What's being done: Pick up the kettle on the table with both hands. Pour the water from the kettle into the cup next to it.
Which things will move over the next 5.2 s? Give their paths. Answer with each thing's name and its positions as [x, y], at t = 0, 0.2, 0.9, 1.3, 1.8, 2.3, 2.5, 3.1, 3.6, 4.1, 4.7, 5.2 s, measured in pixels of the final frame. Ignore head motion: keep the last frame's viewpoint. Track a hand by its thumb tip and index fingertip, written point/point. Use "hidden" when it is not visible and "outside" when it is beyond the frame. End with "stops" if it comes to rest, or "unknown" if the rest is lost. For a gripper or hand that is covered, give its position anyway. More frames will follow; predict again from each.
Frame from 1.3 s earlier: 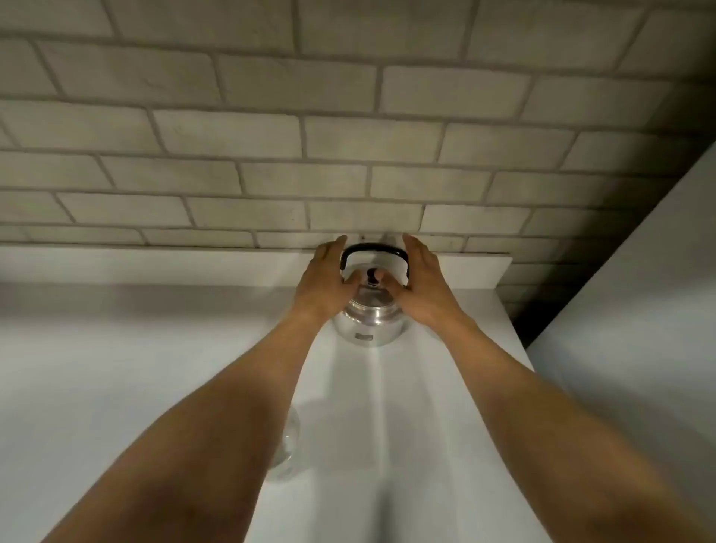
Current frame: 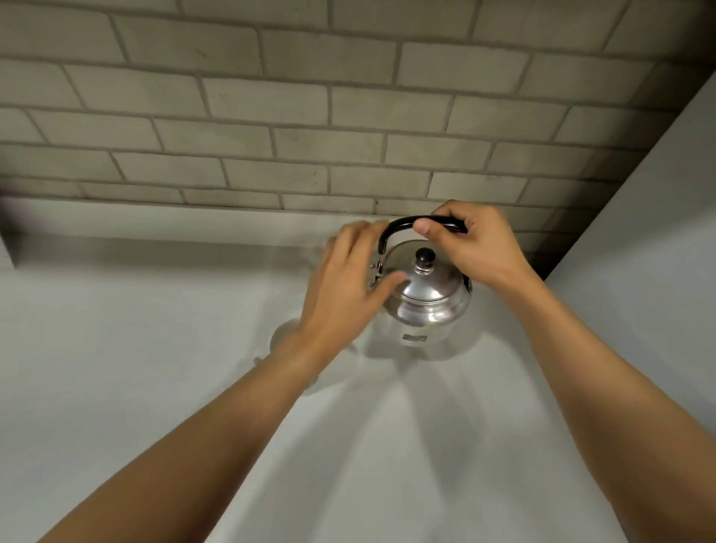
silver metal kettle with black handle: [423, 291] [426, 313] [421, 355] [412, 348] [414, 332] [420, 327] [424, 324] [425, 317] [425, 315] stops
left hand: [404, 271]/[385, 224] [416, 338]/[402, 292] [415, 370]/[396, 323] [398, 360]/[378, 317] [393, 346]/[369, 307] [401, 341]/[373, 300] [404, 339]/[374, 298] [404, 331]/[373, 294] stops
right hand: [419, 219]/[424, 230] [422, 236]/[429, 246] [385, 274]/[394, 277] [341, 279]/[359, 274] [320, 274]/[336, 260] [309, 276]/[328, 261] [308, 274]/[328, 259] [304, 274]/[326, 258] [304, 274]/[325, 258] [303, 273]/[326, 258] [299, 271]/[320, 254] [298, 270]/[321, 253]

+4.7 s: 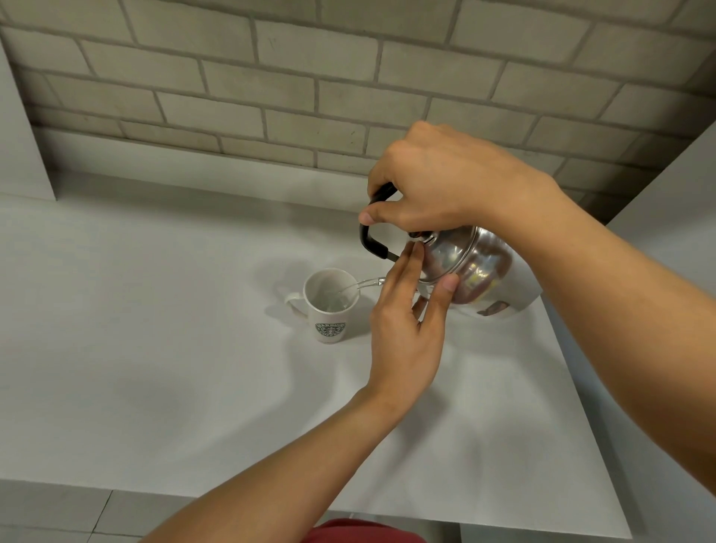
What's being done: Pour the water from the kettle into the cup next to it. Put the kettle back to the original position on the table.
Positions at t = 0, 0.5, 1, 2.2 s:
silver metal kettle with black handle: [469, 259] [467, 260] [454, 279] [418, 210]
left hand: [443, 275]/[412, 243] [442, 277]/[412, 242] [438, 290]/[415, 251] [396, 168]/[411, 151]
right hand: [354, 211]/[372, 199] [353, 210]/[372, 199] [383, 203]/[394, 201] [457, 176]/[448, 167]

